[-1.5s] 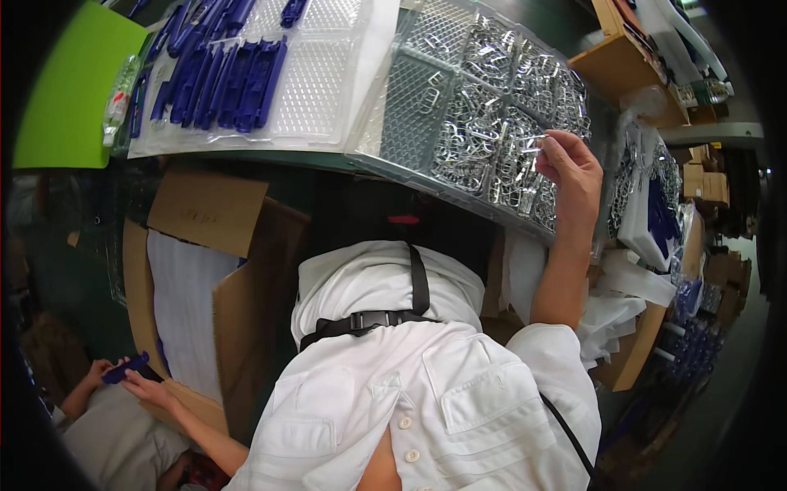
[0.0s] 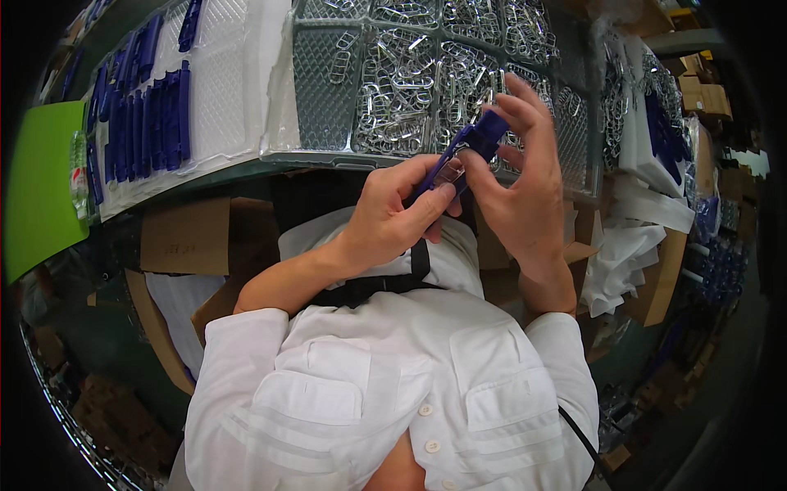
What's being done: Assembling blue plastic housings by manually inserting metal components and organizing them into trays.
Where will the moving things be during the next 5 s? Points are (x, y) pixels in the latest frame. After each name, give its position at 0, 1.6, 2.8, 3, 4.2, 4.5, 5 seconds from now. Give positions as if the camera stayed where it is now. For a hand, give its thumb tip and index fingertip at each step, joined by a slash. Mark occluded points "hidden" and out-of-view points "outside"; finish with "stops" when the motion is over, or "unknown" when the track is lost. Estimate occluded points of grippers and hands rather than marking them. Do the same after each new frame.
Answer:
blue plastic housing: (461, 153) outside outside outside hidden hidden hidden
blue plastic housing: hidden hidden hidden hidden (110, 355) (331, 126) (459, 144)
oval chrome insert: (450, 173) outside hidden hidden hidden hidden hidden
oval chrome insert: hidden hidden hidden hidden (505, 89) (538, 114) (486, 162)
left hand: (449, 190)/(460, 174) outside (61, 98)/(55, 88) (119, 326)/(114, 322) (97, 372)/(90, 348) (311, 69)/(371, 72) (436, 131)/(464, 114)
right hand: (478, 144)/(495, 118) (544, 139)/(550, 113) (520, 122)/(518, 97) (527, 94)/(524, 81) (522, 78)/(518, 68) (558, 106)/(553, 93) (496, 169)/(508, 150)

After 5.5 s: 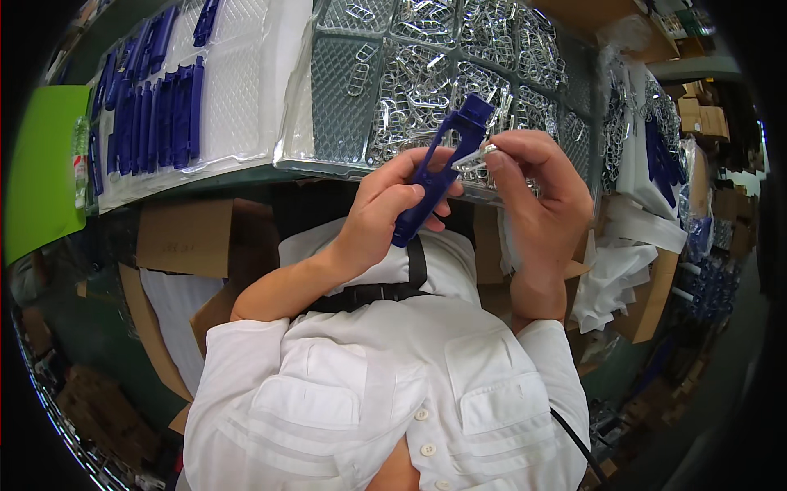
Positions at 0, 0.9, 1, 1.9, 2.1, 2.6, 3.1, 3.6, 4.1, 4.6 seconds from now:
blue plastic housing: (441, 169) (443, 157) (443, 157) (442, 156) (433, 148) (426, 150) (447, 157) (438, 176) (451, 117) outside
oval chrome insert: (473, 156) (438, 168) (439, 165) (431, 161) (429, 150) (419, 154) (432, 162) (447, 173) (466, 112) hidden
left hand: (417, 184)/(445, 152) (436, 189)/(444, 163) (437, 186)/(443, 168) (417, 181)/(423, 162) (420, 170)/(423, 158) (408, 165)/(414, 157) (427, 195)/(438, 143) (420, 213)/(419, 148) (402, 171)/(398, 100) outside
right hand: (491, 158)/(495, 146) (458, 137)/(486, 116) (444, 150)/(462, 127) (439, 155)/(447, 133) (428, 146)/(437, 123) (425, 143)/(431, 124) (456, 137)/(467, 107) (471, 180)/(468, 132) (477, 134)/(478, 97) (558, 157)/(562, 135)

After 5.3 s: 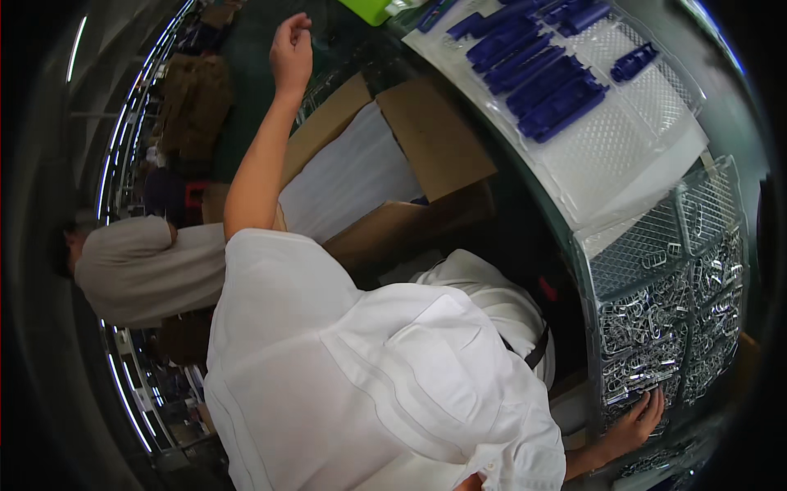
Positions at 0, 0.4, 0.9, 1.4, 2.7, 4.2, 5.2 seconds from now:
blue plastic housing: hidden hidden hidden hidden hidden (640, 350) (629, 366)
oval chrome insert: hidden hidden hidden hidden hidden (657, 411) (625, 368)
white foam sheet: (347, 178) (340, 192) (312, 128) (561, 471) (555, 427) stops
left hand: (307, 28)/(305, 15) (352, 211)/(345, 193) (235, 142)/(230, 126) (501, 475)/outside (384, 203)/(384, 198) (644, 335)/(657, 344) (605, 358)/(626, 360)
right hand: (650, 397)/(660, 389) (674, 394)/(684, 389) (583, 365)/(631, 358) (498, 490)/outside (581, 457)/(582, 456) (648, 414)/(659, 409) (639, 372)/(657, 378)

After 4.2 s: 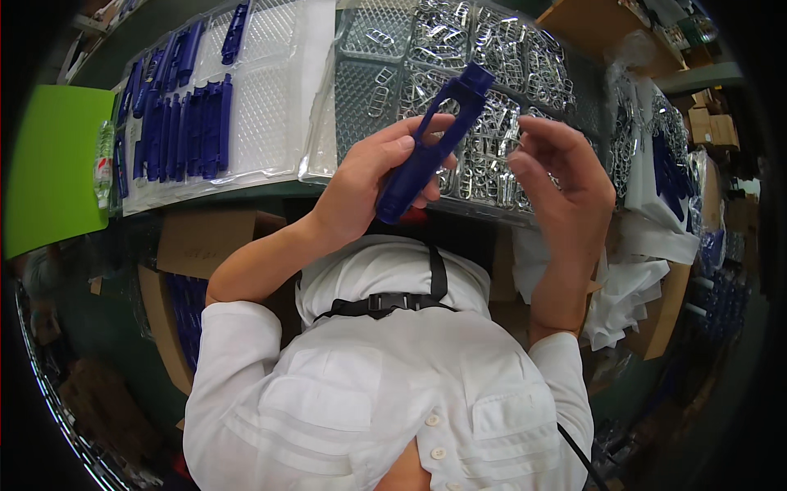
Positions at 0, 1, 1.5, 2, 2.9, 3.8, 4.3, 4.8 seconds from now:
blue plastic housing: (433, 145) (451, 163) (458, 171) (461, 178) (424, 189) (437, 175) (438, 170) (438, 157)
oval chrome insert: (520, 139) (444, 169) (449, 181) (470, 174) (511, 163) (434, 177) (438, 170) (434, 166)
left hand: (406, 135)/(445, 122) (428, 189)/(451, 165) (446, 191)/(454, 186) (447, 195)/(456, 187) (424, 209)/(434, 159) (423, 205)/(435, 164) (433, 183)/(439, 185) (434, 166)/(439, 176)
right hand: (519, 151)/(517, 136) (463, 152)/(475, 131) (458, 169)/(471, 154) (452, 169)/(462, 149) (526, 152)/(533, 128) (455, 169)/(462, 159) (444, 166)/(462, 152) (441, 150)/(442, 141)

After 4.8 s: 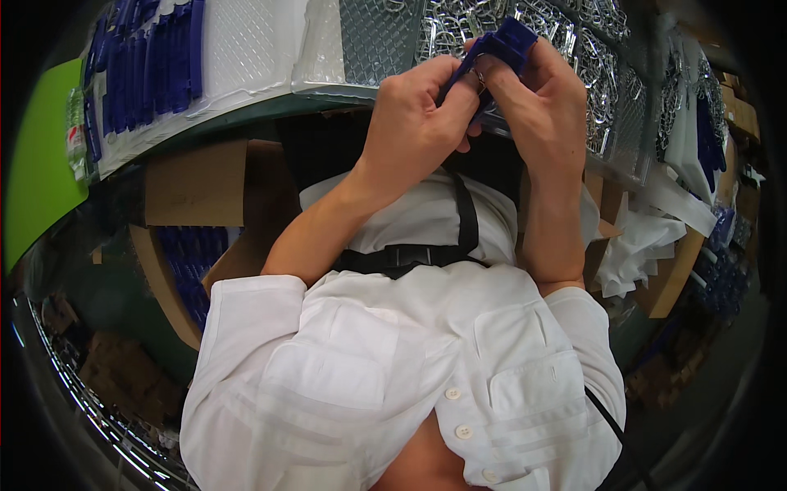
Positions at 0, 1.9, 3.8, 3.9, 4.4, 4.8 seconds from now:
blue plastic housing: hidden hidden (115, 211) (384, 51) (530, 69) (516, 73)
oval chrome insert: hidden (590, 113) (554, 63) (569, 88) (584, 128) (539, 132)
right hand: (487, 58)/(486, 48) (584, 122)/(589, 88) (572, 70)/(571, 57) (583, 104)/(593, 86) (609, 161)/(620, 124) (556, 149)/(565, 115)

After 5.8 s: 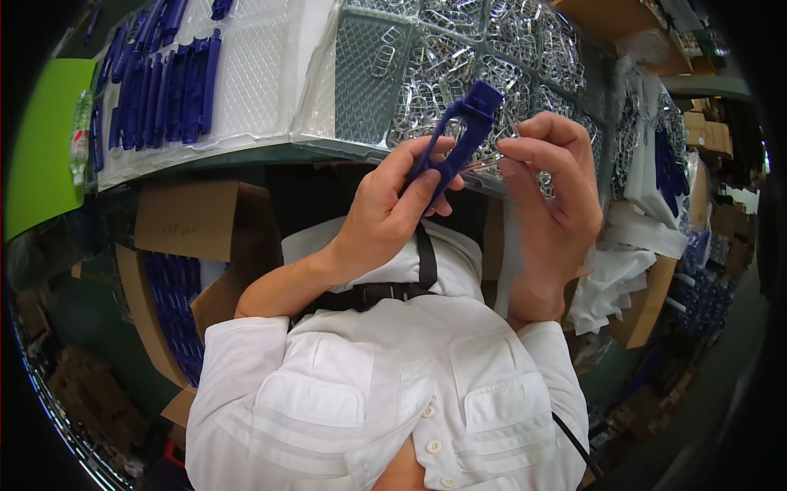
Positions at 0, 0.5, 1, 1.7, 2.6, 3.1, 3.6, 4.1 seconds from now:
blue plastic housing: (451, 147) (456, 156) (444, 149) (440, 155) (464, 163) (456, 121) outside hidden
oval chrome insert: (484, 162) (456, 159) (441, 156) (440, 142) (479, 152) (468, 116) hidden hidden
left hand: (435, 174)/(448, 143) (439, 185)/(451, 151) (429, 182)/(443, 155) (438, 149)/(445, 169) (447, 209)/(433, 148) (420, 196)/(409, 133) outside outside
right hand: (508, 151)/(512, 137) (476, 150)/(491, 145) (455, 139)/(473, 127) (444, 131)/(454, 123) (511, 132)/(473, 89) (507, 87)/(453, 40) (448, 185)/(469, 128) (464, 200)/(467, 183)

